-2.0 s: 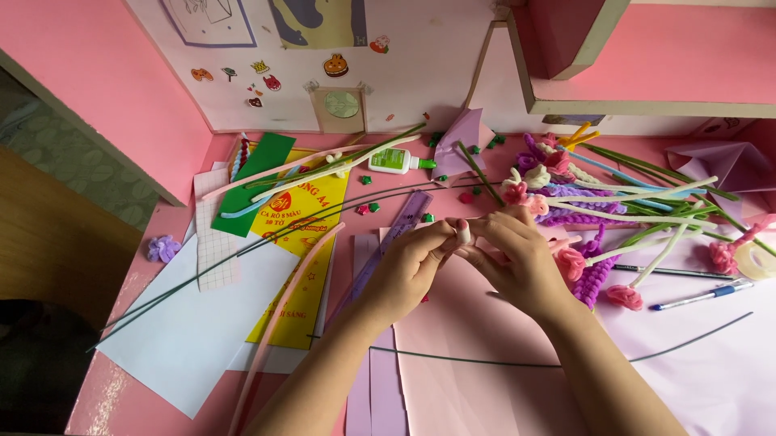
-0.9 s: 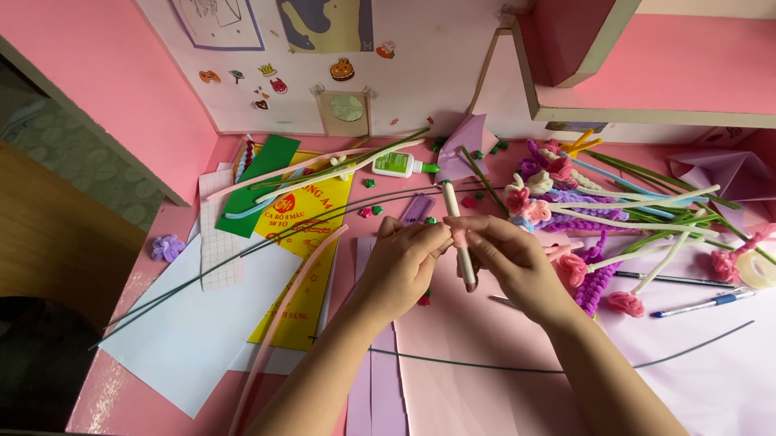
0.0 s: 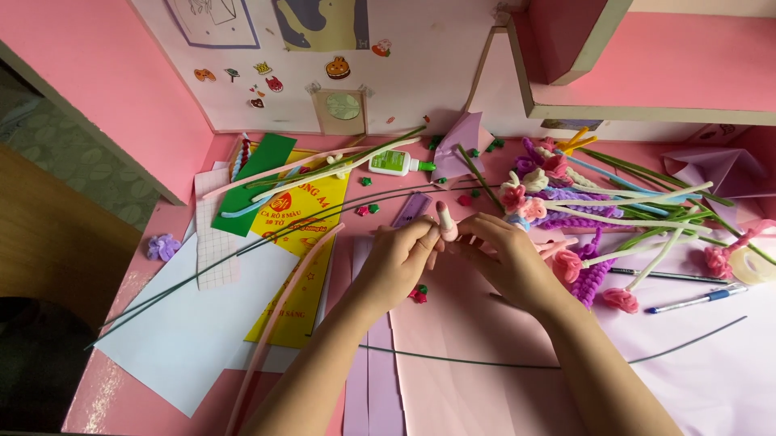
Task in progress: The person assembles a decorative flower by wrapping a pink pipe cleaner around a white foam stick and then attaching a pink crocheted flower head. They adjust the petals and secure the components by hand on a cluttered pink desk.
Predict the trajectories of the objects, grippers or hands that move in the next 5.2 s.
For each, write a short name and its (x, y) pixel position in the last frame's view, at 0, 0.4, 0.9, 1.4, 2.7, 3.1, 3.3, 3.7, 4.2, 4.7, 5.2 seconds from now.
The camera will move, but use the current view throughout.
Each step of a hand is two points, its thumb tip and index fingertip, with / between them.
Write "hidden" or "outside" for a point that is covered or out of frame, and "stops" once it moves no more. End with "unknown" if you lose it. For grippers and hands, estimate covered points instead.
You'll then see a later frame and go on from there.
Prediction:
white pen-like stick: (446, 224) (451, 229) (456, 229) (458, 231) (450, 229) (448, 235) (451, 236) (470, 242) (488, 223) (487, 227) (553, 201)
coiled pink pipe cleaner: (449, 234) (449, 242) (450, 243) (452, 243) (440, 253) (438, 258) (439, 258) (437, 256) (443, 247) (447, 249) (448, 241)
left hand: (437, 226)/(438, 254) (445, 231)/(443, 257) (447, 238)/(446, 259) (448, 238)/(445, 264) (425, 253)/(428, 274) (419, 258)/(427, 276) (418, 259)/(428, 277) (420, 259)/(430, 277) (437, 249)/(435, 255) (457, 256)/(457, 250) (455, 246)/(453, 234)
right hand: (457, 249)/(450, 240) (458, 236)/(443, 237) (458, 239)/(446, 236) (469, 233)/(451, 236) (447, 252)/(435, 247) (448, 259)/(441, 254) (448, 263)/(441, 258) (435, 257)/(429, 248) (475, 215)/(468, 229) (480, 214)/(463, 237) (550, 188)/(534, 202)

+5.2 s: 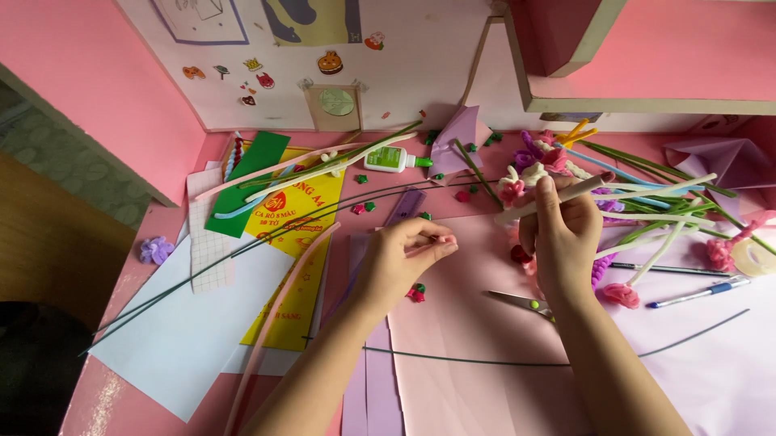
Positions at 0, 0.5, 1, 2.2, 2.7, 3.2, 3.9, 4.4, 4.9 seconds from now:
white pen-like stick: (553, 199) (583, 174) (577, 192) stops
coiled pink pipe cleaner: (446, 241) (438, 222) (448, 237) (449, 249) (449, 245) (448, 235) (451, 233) (441, 223) (440, 220)
left hand: (453, 245)/(451, 233) (423, 223)/(439, 215) (448, 231)/(453, 223) (439, 253)/(460, 277) (440, 245)/(443, 262) (439, 235)/(438, 248) (451, 239)/(459, 218) (443, 227)/(437, 213) (441, 223)/(433, 212)
right hand: (550, 185)/(534, 199) (580, 184)/(599, 159) (453, 266)/(458, 218) (450, 249)/(444, 243) (451, 246)/(442, 241) (454, 244)/(449, 227) (456, 247)/(458, 226) (448, 244)/(445, 244) (446, 243)/(443, 240)

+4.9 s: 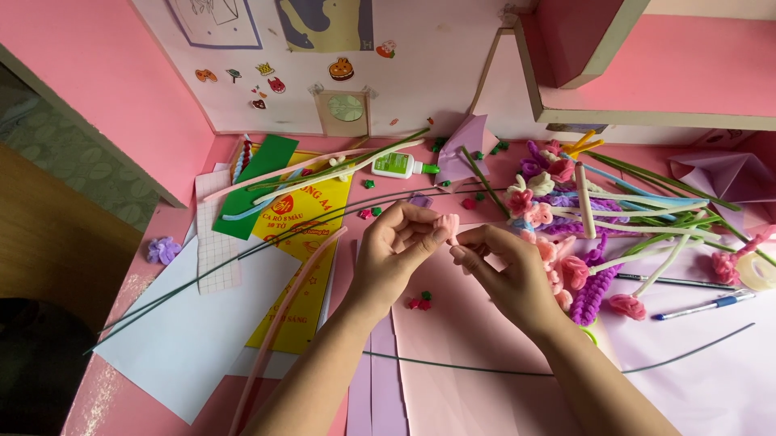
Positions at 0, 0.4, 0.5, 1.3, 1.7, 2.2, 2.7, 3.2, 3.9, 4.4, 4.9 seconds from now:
coiled pink pipe cleaner: (449, 226) (440, 222) (439, 222) (433, 219) (450, 237) (454, 246) (453, 251) (460, 243) (464, 243) (459, 239) (462, 237)
left hand: (449, 229)/(441, 218) (451, 234)/(445, 200) (451, 234)/(445, 202) (442, 228)/(439, 202) (457, 249)/(455, 217) (459, 254)/(461, 222) (467, 264)/(470, 264) (462, 255)/(461, 262) (453, 241)/(455, 254) (452, 238)/(456, 248) (458, 243)/(462, 252)
right hand: (454, 249)/(451, 246) (456, 250)/(454, 255) (455, 252)/(453, 255) (451, 254)/(455, 246) (459, 244)/(463, 232) (463, 251)/(459, 248) (463, 256)/(458, 255) (470, 246)/(471, 249) (469, 251)/(464, 260) (464, 251)/(453, 262) (470, 241)/(471, 242)

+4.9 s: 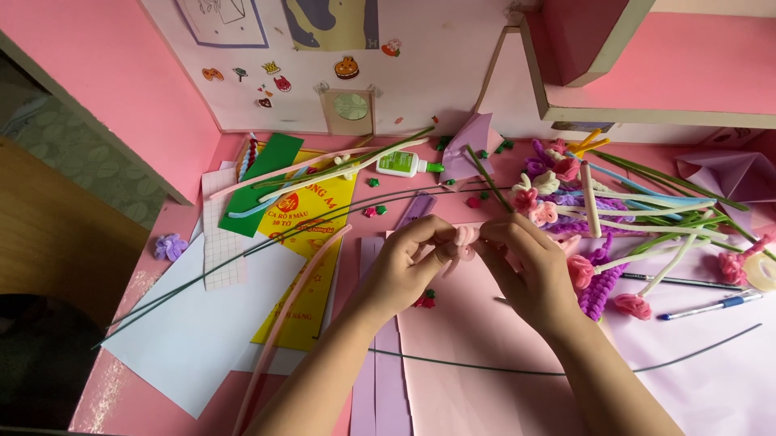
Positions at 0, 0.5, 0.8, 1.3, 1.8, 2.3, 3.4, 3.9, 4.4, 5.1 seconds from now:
left hand: (462, 242)/(466, 251) (459, 236)/(464, 243) (455, 232)/(458, 241) (464, 245)/(467, 255) (465, 239)/(471, 248) (466, 246)/(468, 249) (462, 246)/(466, 229) (464, 245)/(469, 233) (462, 231)/(464, 231) (472, 244)/(461, 247)
right hand: (474, 240)/(475, 241) (467, 249)/(461, 256) (467, 243)/(464, 267) (476, 246)/(479, 255) (474, 249)/(470, 257) (486, 240)/(479, 247) (466, 248)/(470, 236) (472, 245)/(470, 233) (464, 244)/(468, 244) (476, 239)/(471, 247)

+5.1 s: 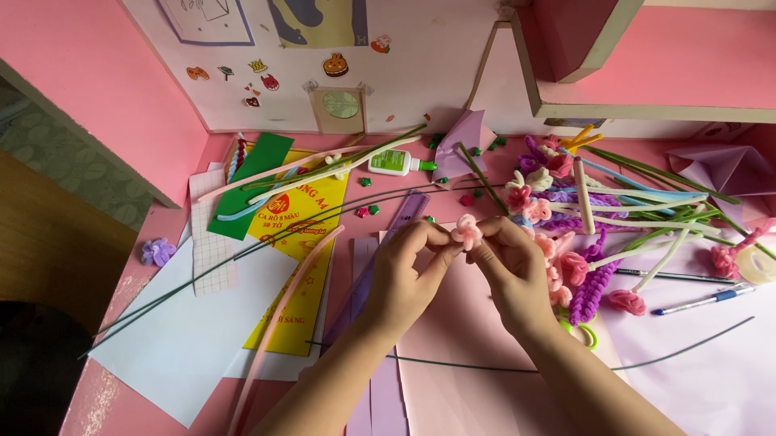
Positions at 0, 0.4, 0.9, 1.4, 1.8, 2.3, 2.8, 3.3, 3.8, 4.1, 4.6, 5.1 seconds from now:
coiled pink pipe cleaner: (467, 231) (465, 228) (456, 243) (449, 250) (453, 251) (453, 240) (455, 252) (452, 243) (446, 232) (446, 226) (449, 237) (451, 233)
left hand: (465, 243)/(453, 246) (459, 237)/(452, 236) (458, 242)/(459, 238) (446, 248)/(454, 239) (455, 245)/(459, 242) (450, 240)/(451, 230) (453, 246)/(457, 238) (449, 249)/(450, 238) (441, 223)/(449, 222) (445, 224)/(445, 223) (450, 231)/(455, 230) (452, 230)/(455, 230)
right hand: (469, 238)/(464, 246) (462, 234)/(462, 233) (467, 239)/(467, 245) (450, 257)/(446, 263) (449, 260)/(444, 265) (457, 246)/(459, 236) (458, 247)/(458, 241) (454, 253)/(451, 235) (462, 240)/(464, 225) (455, 242)/(458, 226) (456, 243)/(457, 242) (458, 242)/(460, 239)

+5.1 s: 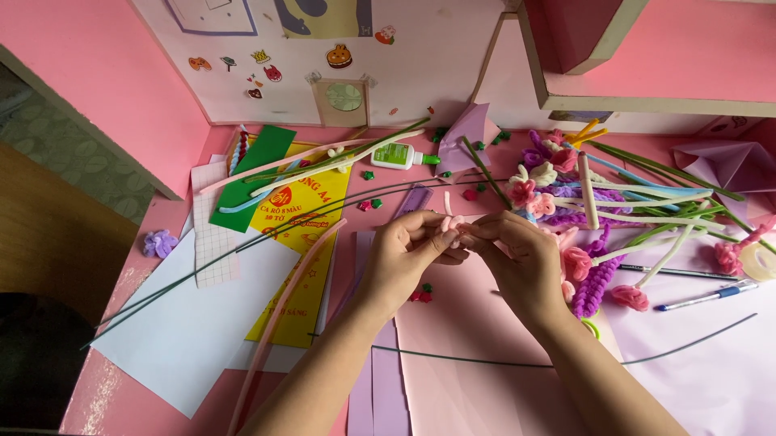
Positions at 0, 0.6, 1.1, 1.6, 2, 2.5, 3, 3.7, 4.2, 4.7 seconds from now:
coiled pink pipe cleaner: (456, 228) (464, 215) (457, 220) (453, 232) (453, 238) (452, 230) (448, 241) (463, 294) (463, 305) (467, 234)
left hand: (457, 225)/(461, 225) (467, 229)/(467, 224) (457, 232)/(456, 215) (446, 236)/(451, 231) (448, 242)/(454, 238) (453, 234)/(455, 232) (457, 246)/(459, 247) (466, 291)/(460, 293) (466, 301)/(459, 297) (458, 234)/(466, 236)
right hand: (463, 237)/(465, 234) (471, 227)/(466, 217) (468, 227)/(473, 237) (457, 238)/(453, 235) (462, 241)/(459, 245) (464, 233)/(461, 226) (464, 239)/(459, 243) (467, 277)/(459, 276) (465, 290)/(465, 291) (475, 238)/(480, 232)

